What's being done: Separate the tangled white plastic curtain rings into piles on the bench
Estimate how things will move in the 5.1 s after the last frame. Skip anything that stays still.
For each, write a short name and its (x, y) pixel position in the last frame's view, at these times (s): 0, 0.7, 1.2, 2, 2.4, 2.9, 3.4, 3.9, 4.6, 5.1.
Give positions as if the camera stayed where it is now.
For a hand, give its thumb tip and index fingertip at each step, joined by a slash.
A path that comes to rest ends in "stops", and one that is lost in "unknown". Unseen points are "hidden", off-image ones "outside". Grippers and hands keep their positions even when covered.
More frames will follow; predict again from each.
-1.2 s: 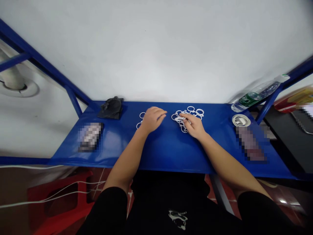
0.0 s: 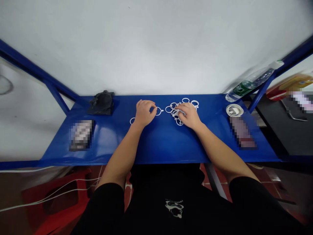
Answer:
white plastic curtain ring: (157, 111) (169, 116) (173, 117) (173, 117) (172, 116) (176, 108) hidden hidden hidden hidden
white plastic curtain ring: (140, 115) (140, 115) (140, 115) (140, 115) (140, 115) (140, 115) (145, 109) (169, 118) (170, 120) (170, 122)
left hand: (155, 107)/(155, 109) (167, 112)/(167, 114) (171, 116)/(169, 118) (172, 117)/(171, 118) (172, 116)/(172, 118) (140, 109)/(142, 105) (143, 107)/(143, 108) (166, 114)/(169, 114) (168, 119)/(170, 119) (168, 119)/(168, 120)
right hand: (179, 111)/(173, 109) (172, 119)/(170, 119) (177, 118)/(173, 120) (178, 118)/(170, 118) (178, 117)/(170, 118) (178, 112)/(173, 110) (176, 113)/(172, 111) (170, 119)/(169, 119) (171, 119)/(172, 122) (171, 120)/(172, 122)

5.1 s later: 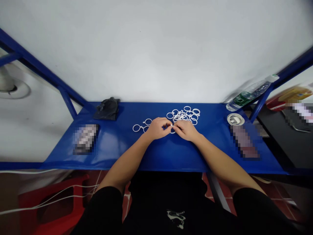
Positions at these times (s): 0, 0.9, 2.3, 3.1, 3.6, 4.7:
white plastic curtain ring: (173, 129) (176, 121) hidden hidden hidden hidden
white plastic curtain ring: (149, 122) hidden (168, 122) (173, 129) (175, 127) (181, 116)
left hand: (170, 126)/(171, 127) (166, 120)/(167, 116) (169, 123)/(171, 117) (171, 127)/(175, 114) (174, 130)/(179, 118) (143, 127)/(143, 125)
right hand: (173, 127)/(174, 129) (175, 123)/(174, 124) (176, 122)/(174, 119) (175, 127)/(172, 126) (177, 129)/(175, 129) (183, 118)/(178, 116)

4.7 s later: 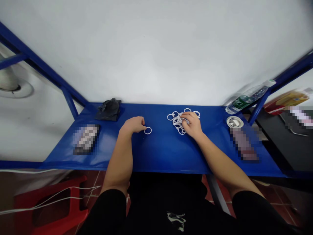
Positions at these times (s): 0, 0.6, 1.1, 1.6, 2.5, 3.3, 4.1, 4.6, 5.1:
white plastic curtain ring: (139, 129) (171, 129) (172, 124) (170, 127) (181, 120) hidden hidden hidden hidden
white plastic curtain ring: (148, 131) (148, 131) (148, 131) (148, 131) (148, 131) (170, 127) (175, 127) (175, 129) (177, 126)
left hand: (144, 128)/(143, 126) (168, 126)/(167, 128) (169, 124)/(173, 121) (165, 124)/(172, 125) (161, 119)/(162, 115) (169, 124)/(172, 122) (175, 129)/(173, 130) stops
right hand: (184, 120)/(179, 118) (171, 130)/(169, 128) (172, 127)/(173, 127) (170, 131)/(170, 132) (179, 120)/(178, 119) (170, 132)/(172, 126) (177, 128)/(174, 127) stops

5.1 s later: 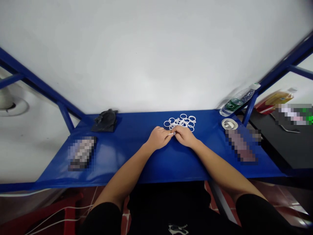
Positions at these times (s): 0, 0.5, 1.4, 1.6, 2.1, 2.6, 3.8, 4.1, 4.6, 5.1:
pile of white curtain rings: (181, 123) (176, 128) (169, 137) (167, 135) (161, 130) (164, 128) stops
white plastic curtain ring: hidden hidden hidden hidden hidden (173, 120) (175, 118) (177, 116) (174, 122) (174, 128)
left hand: (172, 134)/(171, 134) (174, 134)/(165, 119) (169, 151)/(168, 124) (170, 147)/(169, 123) (162, 134)/(161, 120) (159, 148)/(152, 124) (163, 132)/(158, 121) (157, 124)/(154, 118) (172, 124)/(174, 121) (174, 129)/(174, 129)
right hand: (176, 134)/(171, 134) (179, 123)/(180, 117) (173, 151)/(168, 125) (168, 147)/(164, 124) (163, 137)/(161, 122) (174, 147)/(174, 123) (177, 120)/(174, 120) (179, 117)/(177, 118) (175, 126)/(173, 126) (175, 130)/(173, 129)

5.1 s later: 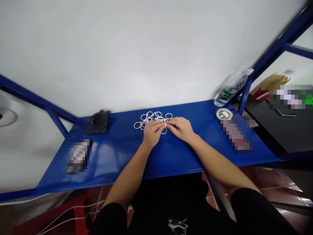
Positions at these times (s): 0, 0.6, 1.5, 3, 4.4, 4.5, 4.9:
white plastic curtain ring: (166, 123) (167, 123) (171, 116) (186, 117) stops
white plastic curtain ring: hidden hidden hidden (166, 125) (192, 113) stops
left hand: (165, 125)/(166, 124) (166, 124)/(168, 122) (168, 126)/(168, 122) (166, 125)/(168, 123) (173, 134)/(172, 126) (172, 133)/(171, 126) (169, 132)/(171, 124)
right hand: (167, 125)/(165, 124) (169, 123)/(166, 123) (172, 119)/(171, 119) (168, 125)/(166, 125) (190, 113)/(190, 114) (189, 113)/(189, 113) (177, 120)/(175, 118)

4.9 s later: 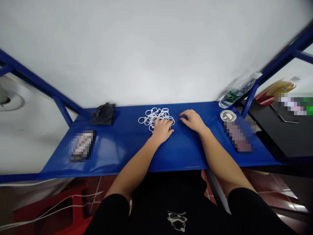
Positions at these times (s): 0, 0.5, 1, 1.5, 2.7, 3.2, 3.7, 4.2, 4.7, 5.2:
white plastic curtain ring: (171, 121) (173, 122) (171, 125) (173, 124) (192, 115) (196, 119) stops
white plastic curtain ring: hidden hidden hidden hidden (169, 117) (174, 119) (172, 121) (172, 121) (172, 124) (174, 121)
left hand: (172, 129)/(174, 122) (170, 125)/(171, 118) (170, 127)/(170, 125) (171, 124)/(172, 124) (170, 125)/(170, 124) (166, 124)/(167, 125) (171, 121)/(173, 119) (171, 121)/(172, 121) (172, 121)/(171, 123) (172, 119)/(173, 121)
right hand: (181, 118)/(179, 116) (175, 124)/(174, 125) (172, 127)/(169, 123) (173, 124)/(171, 124) (189, 114)/(189, 113) (176, 120)/(175, 122) (173, 121)/(171, 122) (173, 121)/(172, 120) (173, 122)/(172, 123) (174, 121)/(172, 120)

